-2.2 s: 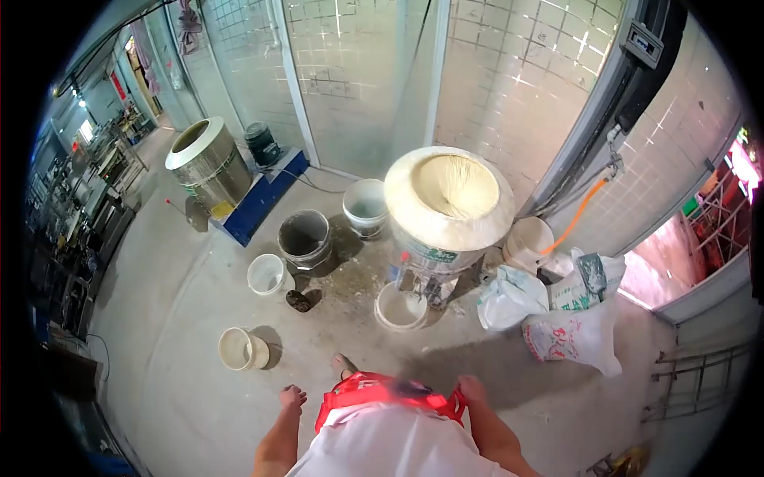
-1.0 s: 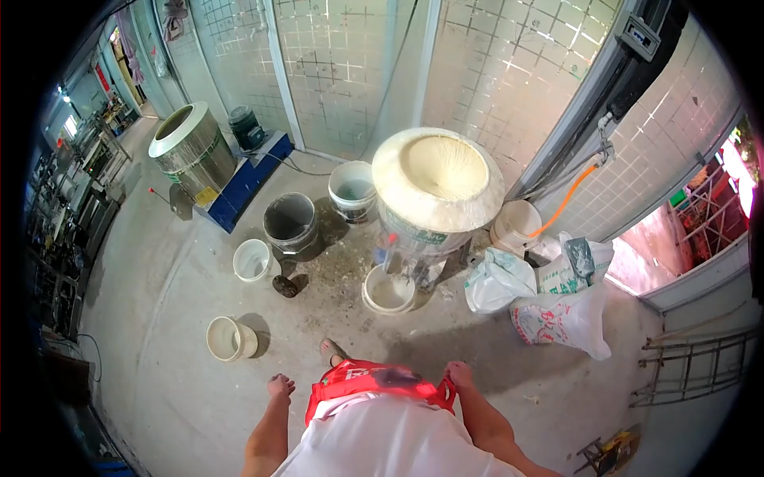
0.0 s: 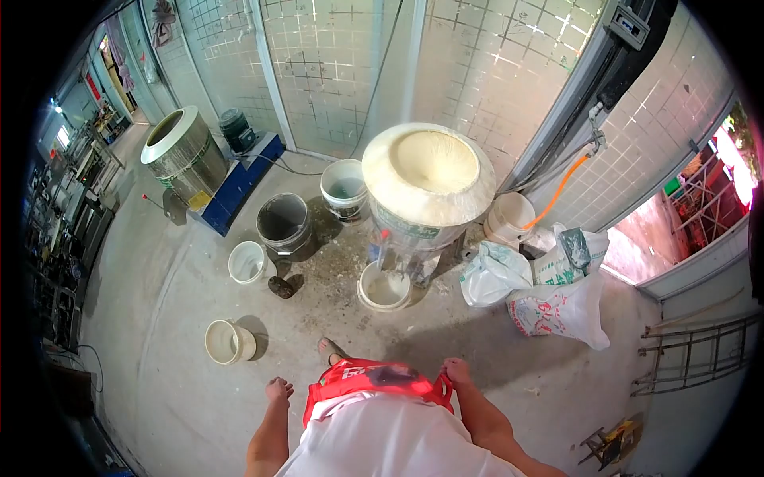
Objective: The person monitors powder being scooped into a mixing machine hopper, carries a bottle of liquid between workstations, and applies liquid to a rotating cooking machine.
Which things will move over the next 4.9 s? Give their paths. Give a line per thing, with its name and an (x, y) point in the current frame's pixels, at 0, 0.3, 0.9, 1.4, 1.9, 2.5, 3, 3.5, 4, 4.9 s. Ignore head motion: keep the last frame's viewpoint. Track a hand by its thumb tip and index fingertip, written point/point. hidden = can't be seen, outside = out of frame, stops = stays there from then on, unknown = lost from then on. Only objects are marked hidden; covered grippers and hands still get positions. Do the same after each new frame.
left hand: (281, 381)/(281, 377) (281, 380)/(281, 377) (281, 381)/(281, 377) (280, 381)/(280, 378) (278, 378)/(279, 377) (279, 380)/(280, 379) (280, 380)/(281, 379) (265, 384)/(264, 380) (226, 372)/(226, 371) (269, 405)/(270, 409)
right hand: (446, 364)/(443, 364) (445, 364)/(443, 363) (446, 364)/(443, 363) (444, 366)/(442, 365) (445, 363)/(442, 365) (444, 364)/(442, 362) (444, 366)/(442, 366) (433, 363)/(432, 365) (337, 308)/(339, 310) (280, 291)/(283, 286)

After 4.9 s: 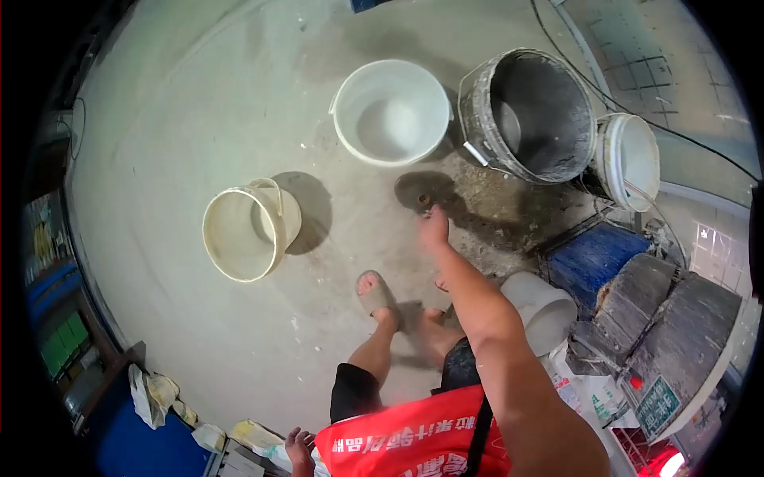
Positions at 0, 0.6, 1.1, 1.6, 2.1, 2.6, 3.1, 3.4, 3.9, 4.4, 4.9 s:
dark brown plastic oil bottle: (417, 193) (461, 236) hidden hidden (678, 460) (678, 458) (677, 456) (677, 455) (678, 457) hidden hidden
left hand: (302, 434)/(299, 428) (290, 432)/(285, 422) (302, 457)/(295, 431) outside outside outside outside outside outside outside outside
right hand: (420, 217)/(430, 209) (469, 262)/(476, 268) unknown

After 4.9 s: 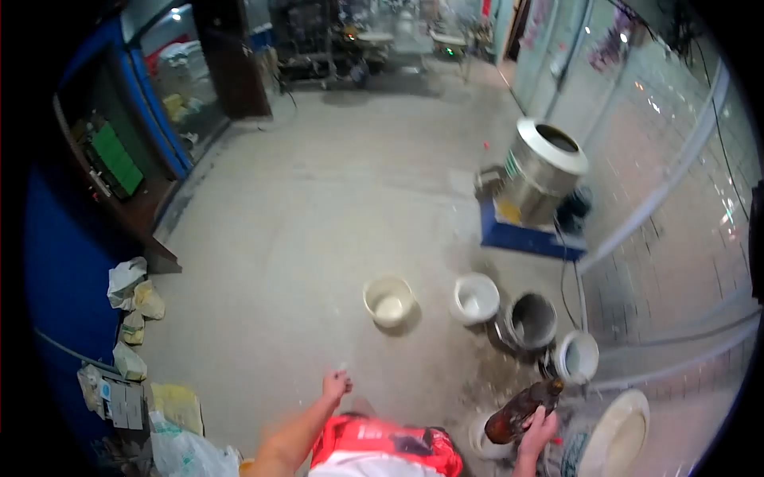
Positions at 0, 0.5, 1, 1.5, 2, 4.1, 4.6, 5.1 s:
dark brown plastic oil bottle: (522, 413) (395, 249) (380, 141) (410, 114) (445, 75) hidden hidden outside
left hand: (346, 377)/(346, 372) (259, 307)/(261, 309) (260, 235)/(262, 239) (326, 107)/(326, 109) (364, 99)/(365, 100) unknown
right hand: (543, 409)/(538, 416) (400, 238)/(400, 242) (382, 130)/(381, 135) (414, 105)/(412, 107) (447, 69)/(447, 71) unknown

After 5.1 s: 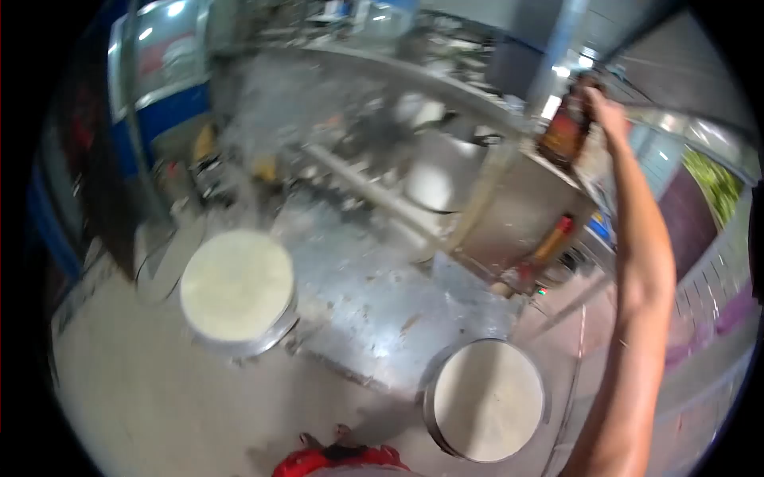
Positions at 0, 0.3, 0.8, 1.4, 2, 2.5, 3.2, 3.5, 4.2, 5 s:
dark brown plastic oil bottle: (572, 122) (555, 122) (523, 148) (363, 276) hidden hidden hidden hidden hidden hidden
left hand: (241, 475)/outside (231, 466)/(231, 464) outside unknown
right hand: (591, 87)/(602, 109) (591, 61)/(584, 66) (167, 448)/(164, 442) outside/(232, 471) unknown

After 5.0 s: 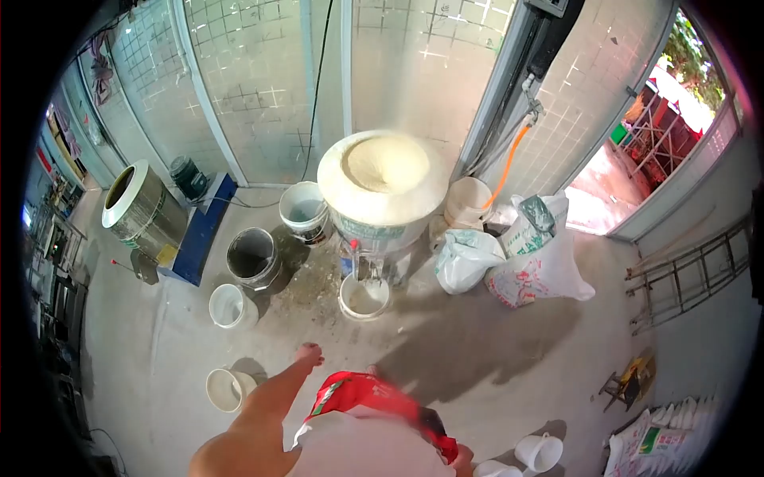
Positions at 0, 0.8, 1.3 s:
left hand: (318, 348)/(318, 347) (342, 397)/(342, 396) (349, 391)/(343, 390)
right hand: (446, 452)/(447, 449) (493, 311)/(490, 311) (466, 266)/(466, 260)

